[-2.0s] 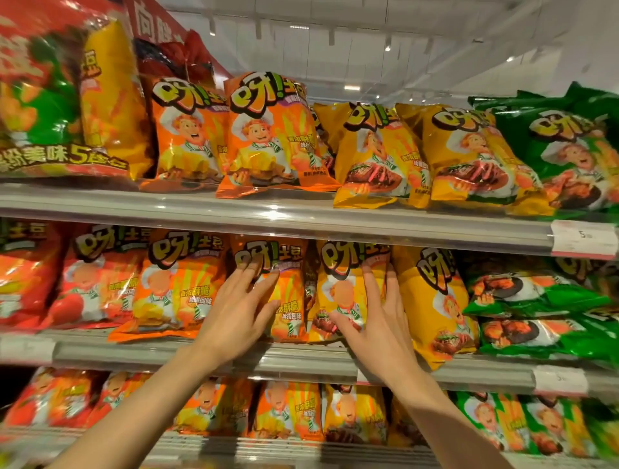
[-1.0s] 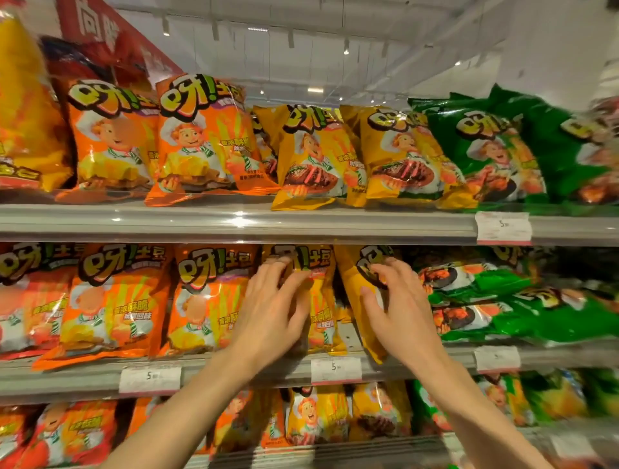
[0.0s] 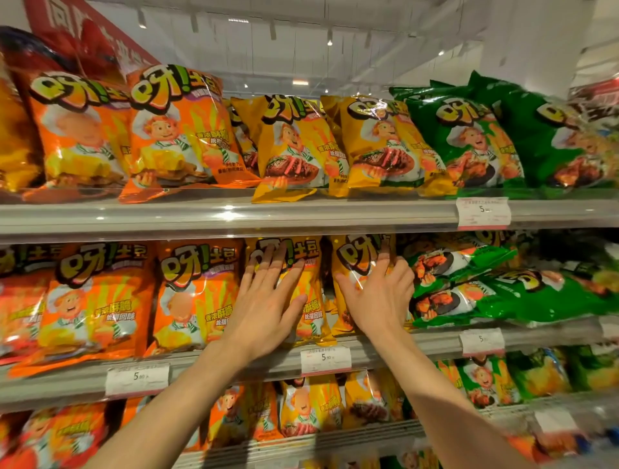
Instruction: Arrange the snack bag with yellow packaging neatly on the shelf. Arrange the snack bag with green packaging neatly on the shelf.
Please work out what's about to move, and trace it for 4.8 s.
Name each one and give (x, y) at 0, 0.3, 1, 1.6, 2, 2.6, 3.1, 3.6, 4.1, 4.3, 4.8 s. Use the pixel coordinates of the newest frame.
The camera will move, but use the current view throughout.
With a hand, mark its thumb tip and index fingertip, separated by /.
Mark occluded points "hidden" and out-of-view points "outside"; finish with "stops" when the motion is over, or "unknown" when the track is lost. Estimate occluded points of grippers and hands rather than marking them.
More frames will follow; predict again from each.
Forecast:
green snack bag: (457, 261) (457, 261) (457, 261) (457, 261) (457, 261) (457, 261) (453, 264) (453, 273) (451, 283) (460, 284) (471, 301)
left hand: (304, 292)/(301, 257) (305, 291)/(302, 259) (304, 307)/(300, 273) (344, 376)/(329, 343) (439, 345)/(422, 318) (453, 277)/(412, 264) (440, 262)/(424, 249) (434, 263)/(424, 266) (429, 270)/(421, 274) (451, 258)/(421, 264) (462, 283)/(437, 263)
right hand: (340, 276)/(382, 264) (359, 279)/(370, 258) (361, 304)/(365, 278) (449, 379)/(438, 366) (549, 350)/(532, 342) (543, 293)/(536, 291) (495, 249)/(478, 246) (489, 242)/(458, 263) (480, 256)/(453, 257) (497, 268)/(464, 256) (521, 276)/(483, 264)

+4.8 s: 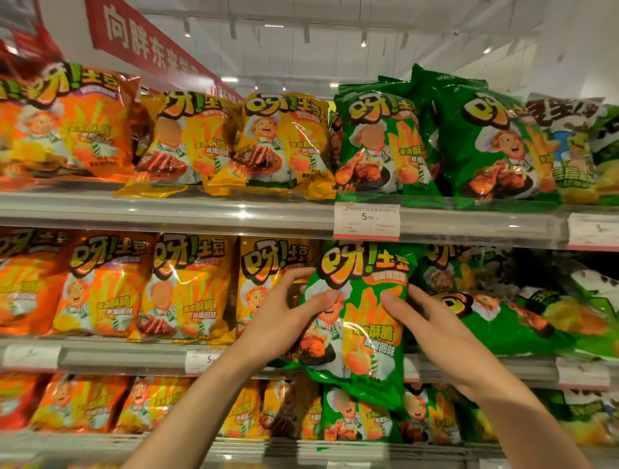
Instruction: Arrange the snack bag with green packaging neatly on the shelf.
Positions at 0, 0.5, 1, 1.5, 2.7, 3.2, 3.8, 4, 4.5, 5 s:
green snack bag: (356, 319) (281, 308) (280, 305) (282, 306) (311, 311) (335, 310) (333, 309) (332, 308) (335, 309) (341, 314)
green snack bag: (361, 317) (364, 313) (361, 288) (363, 284) (390, 286) stops
green snack bag: (498, 322) (498, 322) (498, 322) (498, 322) (466, 323) (472, 320) (471, 313) (480, 309) (480, 305) (455, 310)
left hand: (333, 297)/(322, 273) (261, 297)/(242, 267) (256, 292)/(237, 264) (259, 291)/(239, 265) (294, 305)/(270, 275) (316, 303)/(295, 276) (316, 300)/(292, 274) (314, 299)/(286, 272) (322, 304)/(296, 275) (323, 310)/(301, 278)
right hand: (384, 296)/(382, 279) (333, 288)/(372, 277) (353, 275)/(382, 259) (346, 278)/(367, 286) (431, 297)/(423, 271) (460, 334)/(449, 290) (474, 312)/(467, 278) (481, 300)/(486, 270) (478, 286)/(500, 276) (457, 298)/(475, 267)

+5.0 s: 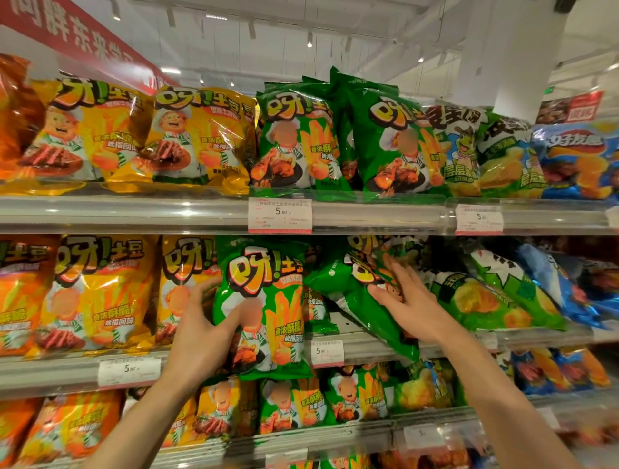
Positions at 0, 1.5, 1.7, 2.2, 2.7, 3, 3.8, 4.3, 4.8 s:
green snack bag: (265, 308) (266, 306) (261, 307) (237, 309) (236, 310) (237, 309) (263, 311) (289, 307) (305, 283)
green snack bag: (319, 300) (319, 300) (319, 300) (304, 288) (308, 279) (308, 276) (319, 278) hidden hidden
green snack bag: (372, 295) (394, 281) (393, 279) (387, 282) (387, 282) (387, 282) (391, 283) (396, 280) (396, 280)
left hand: (245, 304)/(223, 275) (249, 302)/(225, 273) (243, 303)/(218, 274) (215, 306)/(192, 276) (211, 306)/(187, 277) (214, 307)/(190, 278) (243, 309)/(221, 281) (271, 307)/(249, 282) (234, 310)/(229, 288)
right hand: (370, 284)/(389, 255) (359, 296)/(404, 265) (360, 294)/(404, 265) (304, 287)/(319, 264) (296, 288)/(313, 246) (302, 286)/(316, 273) (363, 301)/(373, 263) (308, 316)/(329, 281) (314, 280)/(337, 255)

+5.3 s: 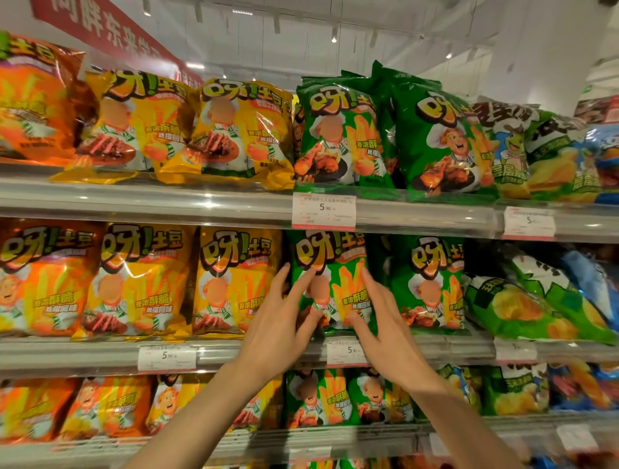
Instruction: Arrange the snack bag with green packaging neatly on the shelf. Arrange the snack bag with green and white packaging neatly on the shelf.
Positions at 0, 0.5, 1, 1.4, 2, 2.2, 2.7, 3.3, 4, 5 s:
green and white snack bag: (513, 308) (513, 308) (513, 308) (513, 308) (513, 308) (513, 308) (513, 308) (527, 306) (535, 283) (538, 280)
green and white snack bag: (559, 293) (559, 293) (559, 293) (559, 293) (559, 293) (559, 293) (552, 284) (532, 282) (548, 285) (557, 287)
left hand: (320, 308)/(312, 266) (313, 315)/(307, 283) (341, 377)/(343, 363) (478, 366)/(467, 352) (482, 307)/(476, 288) (458, 311)/(460, 290) (492, 289)/(477, 279) (518, 288)/(484, 265) (516, 285)/(504, 248) (543, 296)/(522, 280)
right hand: (350, 311)/(365, 265) (350, 318)/(365, 277) (461, 406)/(450, 389) (599, 390)/(584, 378) (598, 313)/(585, 305) (556, 297)/(542, 288) (550, 288)/(537, 280) (547, 288)/(530, 282) (570, 275)/(554, 267) (599, 290)/(591, 279)

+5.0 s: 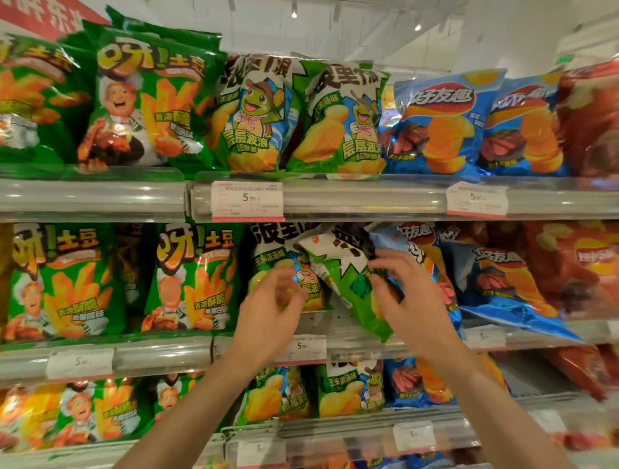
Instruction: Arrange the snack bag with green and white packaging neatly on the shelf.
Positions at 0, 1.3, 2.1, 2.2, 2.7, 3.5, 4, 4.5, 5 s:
green and white snack bag: (350, 276) (345, 274) (336, 277) (338, 280) (332, 278) (349, 272) (342, 269) (348, 272) (353, 272)
left hand: (306, 287)/(297, 270) (334, 285)/(312, 246) (332, 250)/(299, 215) (330, 250)/(300, 216) (312, 251)/(296, 218) (295, 294)/(286, 255) (295, 293)/(287, 260) (285, 289)/(281, 261) (304, 333)/(299, 300)
right hand: (374, 278)/(370, 265) (397, 271)/(436, 251) (350, 272)/(371, 237) (351, 274)/(373, 237) (342, 280)/(366, 237) (334, 286)/(373, 244) (332, 278)/(365, 245) (343, 284)/(366, 249) (404, 346)/(398, 335)

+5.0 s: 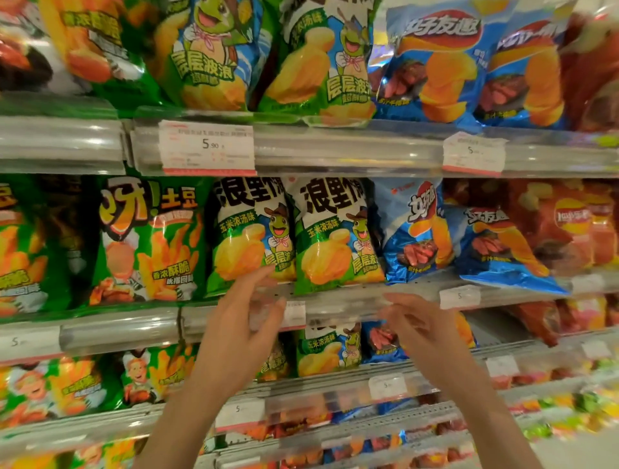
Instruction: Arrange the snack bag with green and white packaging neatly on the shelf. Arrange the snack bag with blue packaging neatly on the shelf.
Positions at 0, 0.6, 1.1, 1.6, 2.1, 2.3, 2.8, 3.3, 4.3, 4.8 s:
blue snack bag: (498, 247) (498, 247) (498, 247) (492, 246) (504, 237) (500, 231) (481, 226) (484, 227) (477, 226) (477, 226)
left hand: (282, 302)/(276, 267) (441, 303)/(427, 276) (455, 267)/(430, 233) (444, 223)/(424, 186) (425, 221)/(417, 184) (415, 220)/(409, 183) (414, 222)/(394, 189) (420, 236)/(402, 197) (432, 260)/(412, 227) (465, 284)/(451, 262)
right hand: (388, 310)/(381, 299) (538, 288)/(523, 281) (542, 240)/(527, 235) (506, 247)/(513, 218) (533, 241)/(529, 212) (530, 229)/(531, 203) (511, 221)/(511, 200) (475, 242)/(502, 209) (520, 263)/(515, 242) (563, 285)/(554, 273)

